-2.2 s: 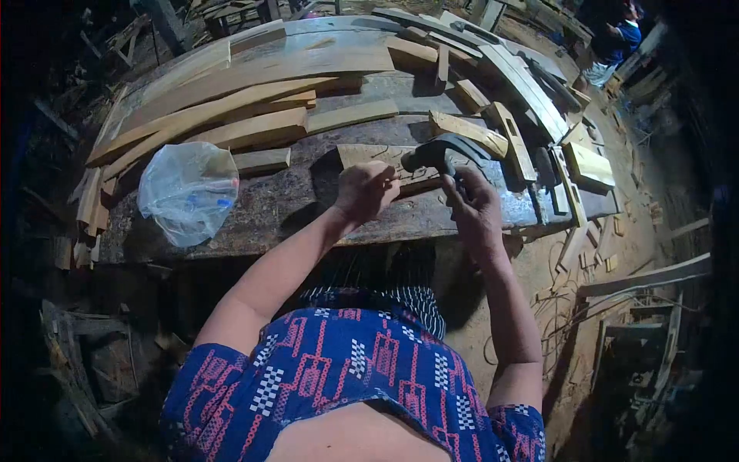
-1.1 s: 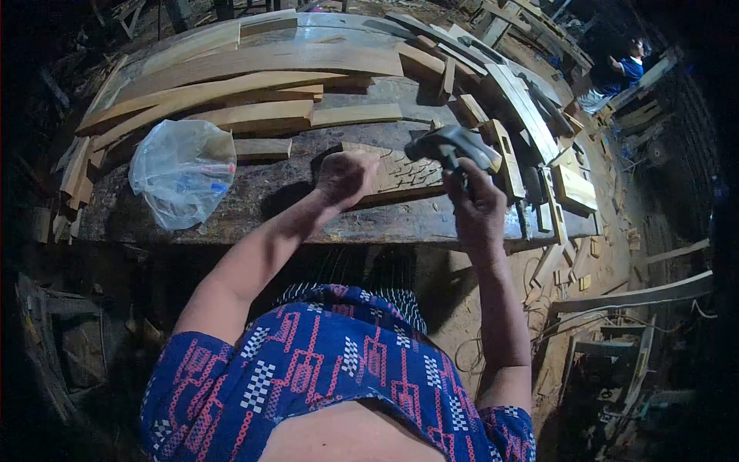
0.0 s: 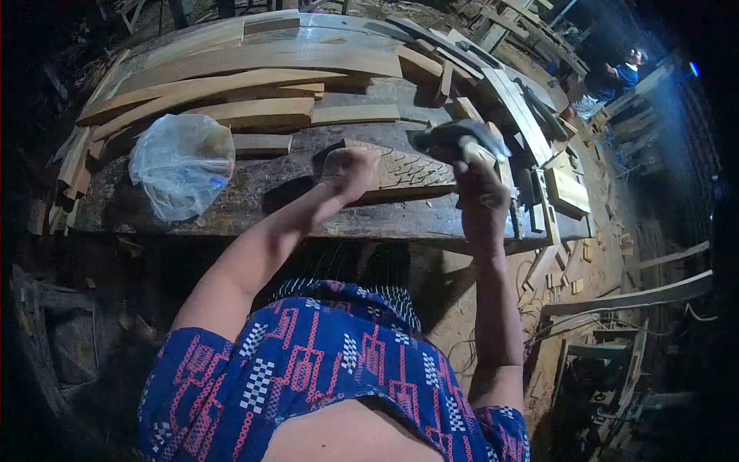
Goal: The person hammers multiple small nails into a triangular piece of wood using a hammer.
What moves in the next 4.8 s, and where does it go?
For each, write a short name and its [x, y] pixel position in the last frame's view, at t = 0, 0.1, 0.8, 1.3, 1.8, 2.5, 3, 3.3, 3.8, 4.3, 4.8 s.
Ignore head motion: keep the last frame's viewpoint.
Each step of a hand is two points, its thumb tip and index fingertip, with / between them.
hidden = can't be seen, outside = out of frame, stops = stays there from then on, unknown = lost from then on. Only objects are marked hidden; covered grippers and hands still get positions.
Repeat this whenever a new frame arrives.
claw hammer: [469, 151] [472, 154] [475, 159] [453, 165] [453, 165] [457, 163] [450, 150] [471, 136] [439, 163] [441, 175] [484, 199]
left hand: [377, 161]/[373, 161] [377, 160]/[372, 160] [380, 162]/[377, 156] [397, 185]/[396, 176] [394, 186]/[392, 179] [394, 187]/[394, 182] [379, 154]/[372, 156] [379, 155]/[374, 158] [378, 154]/[373, 156] [382, 154]/[377, 156] [383, 153]/[386, 159]
right hand: [458, 168]/[457, 160] [453, 173]/[455, 161] [464, 174]/[465, 163] [447, 174]/[449, 165] [446, 176]/[447, 166] [454, 172]/[453, 171] [445, 164]/[445, 161] [465, 147]/[461, 139] [439, 169]/[435, 163] [442, 184]/[443, 180] [485, 204]/[491, 192]

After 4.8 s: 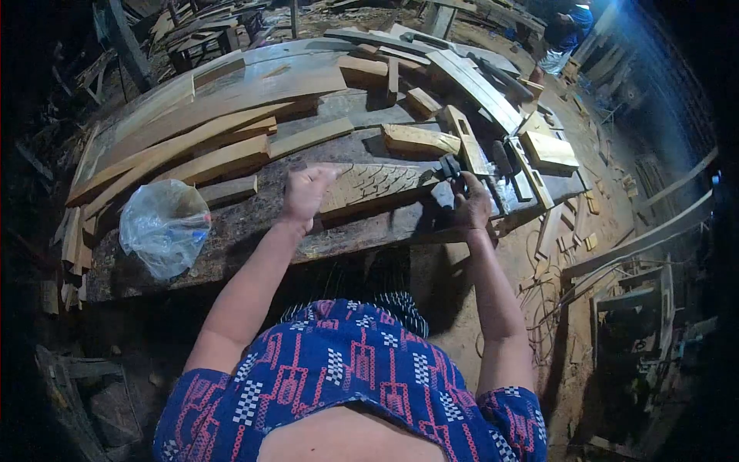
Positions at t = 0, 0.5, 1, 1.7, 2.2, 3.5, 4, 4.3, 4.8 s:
small metal nail: hidden hidden hidden hidden hidden [371, 225] [371, 229] [367, 227] [351, 174]
left hand: [334, 170]/[341, 175] [409, 287]/[422, 292] [433, 294]/[435, 302] [441, 285]/[443, 294] [433, 262]/[436, 273] [328, 194]/[370, 206] [362, 228]/[365, 221] [357, 225]/[359, 226] [349, 177]/[349, 176]
right hand: [458, 189]/[461, 175] [371, 200]/[372, 177] [200, 303]/[224, 315] [185, 301]/[202, 338] [228, 277]/[244, 283] [376, 226]/[378, 223] [378, 225]/[373, 227] [373, 229]/[370, 230] [458, 197]/[469, 176]

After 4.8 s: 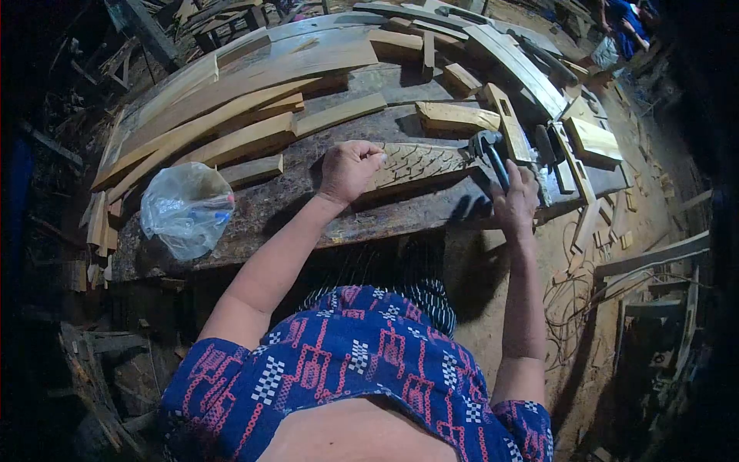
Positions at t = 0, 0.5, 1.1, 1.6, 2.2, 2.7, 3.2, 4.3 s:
claw hammer: [499, 167] [498, 163] [427, 140] [421, 143] [422, 141] [426, 142] [448, 116] [453, 137]
left hand: [379, 158]/[379, 157] [385, 159]/[382, 156] [384, 163]/[380, 158] [383, 164]/[380, 159] [362, 160]/[357, 156] [361, 154]/[357, 154] [361, 154]/[359, 150] [350, 152]/[353, 151]
right hand: [498, 185]/[510, 162] [495, 173]/[505, 174] [430, 159]/[432, 145] [428, 167]/[431, 152] [428, 159]/[429, 144] [431, 157]/[435, 149] [445, 141]/[447, 128] [447, 158]/[452, 144]

